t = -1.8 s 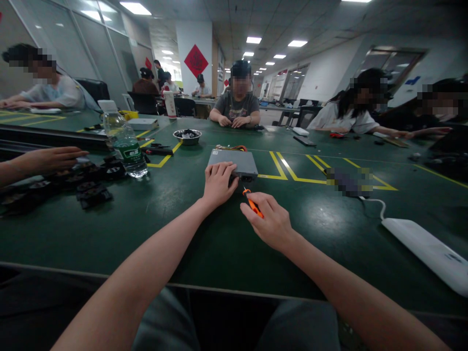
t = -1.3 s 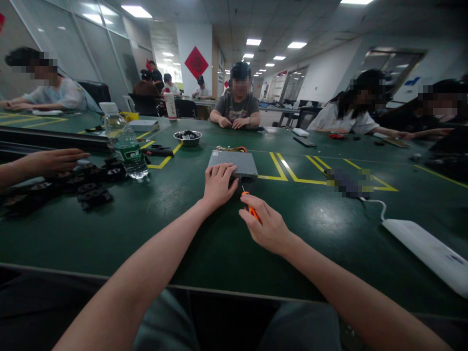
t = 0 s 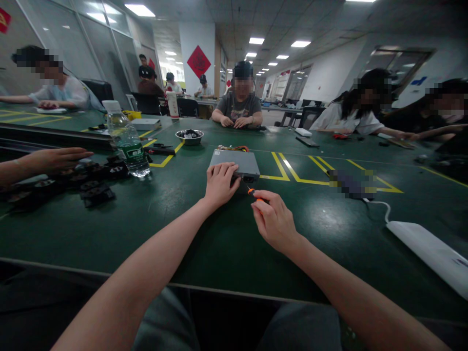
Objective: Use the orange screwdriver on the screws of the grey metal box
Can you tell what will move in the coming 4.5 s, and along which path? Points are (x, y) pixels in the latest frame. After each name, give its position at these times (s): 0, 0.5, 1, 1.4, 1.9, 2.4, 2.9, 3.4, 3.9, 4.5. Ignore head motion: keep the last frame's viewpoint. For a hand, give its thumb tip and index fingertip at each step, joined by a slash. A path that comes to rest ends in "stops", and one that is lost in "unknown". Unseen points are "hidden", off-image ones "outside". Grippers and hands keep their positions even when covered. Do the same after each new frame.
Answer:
orange and black screwdriver: (256, 197) (256, 199) (260, 199) (271, 195) (272, 197) (270, 194) (260, 198) (265, 199) (266, 200) (263, 205)
right hand: (350, 207)/(344, 204) (354, 205)/(350, 201) (356, 216)/(350, 219) (367, 209)/(363, 210) (365, 208)/(357, 206) (369, 205)/(361, 202) (356, 212)/(352, 210) (361, 210)/(362, 208) (361, 208)/(362, 206) (355, 212)/(356, 211)

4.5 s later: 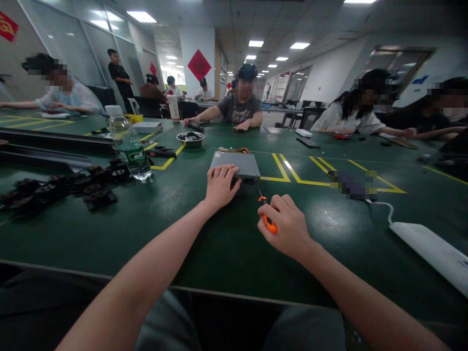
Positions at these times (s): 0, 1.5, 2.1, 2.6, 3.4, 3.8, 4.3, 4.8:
orange and black screwdriver: (265, 208) (264, 206) (265, 206) (266, 207) (258, 210) (253, 209) (251, 208) (249, 206)
right hand: (356, 214)/(357, 213) (360, 216)/(359, 214) (355, 214)/(356, 210) (357, 212)/(359, 208) (352, 220)/(352, 216) (349, 216)/(347, 212) (350, 212)/(346, 205) (348, 215)/(339, 211)

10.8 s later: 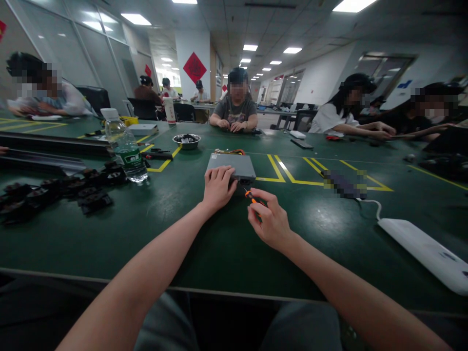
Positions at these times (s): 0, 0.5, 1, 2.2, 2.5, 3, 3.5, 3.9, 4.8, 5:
orange and black screwdriver: (252, 199) (253, 197) (271, 193) (271, 192) (269, 194) (271, 195) (269, 198) (271, 196) (268, 195) (267, 197)
right hand: (348, 208)/(344, 204) (349, 214)/(343, 214) (364, 209)/(361, 209) (361, 204)/(361, 200) (361, 206)/(360, 204) (362, 204)/(365, 198) (358, 208)/(358, 203) (360, 206)/(363, 206) (356, 209)/(356, 200) (359, 210)/(355, 204)

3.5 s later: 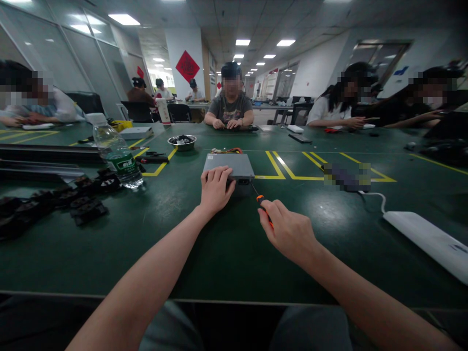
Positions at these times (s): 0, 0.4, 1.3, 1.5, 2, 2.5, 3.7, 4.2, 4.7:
right hand: (358, 210)/(358, 204) (359, 208)/(363, 208) (356, 211)/(355, 201) (359, 212)/(354, 206) (359, 212)/(353, 206) (357, 211)/(356, 204) (352, 215)/(353, 215) (349, 213)/(350, 211) (350, 207)/(354, 206)

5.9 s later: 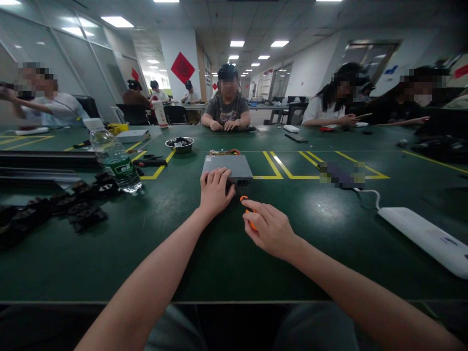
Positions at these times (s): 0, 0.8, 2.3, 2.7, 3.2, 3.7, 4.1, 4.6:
right hand: (343, 219)/(341, 217) (345, 212)/(343, 208) (342, 212)/(346, 211) (342, 212)/(346, 208) (346, 209)/(345, 206) (346, 212)/(341, 208) (340, 218)/(338, 215) (346, 209)/(346, 204)

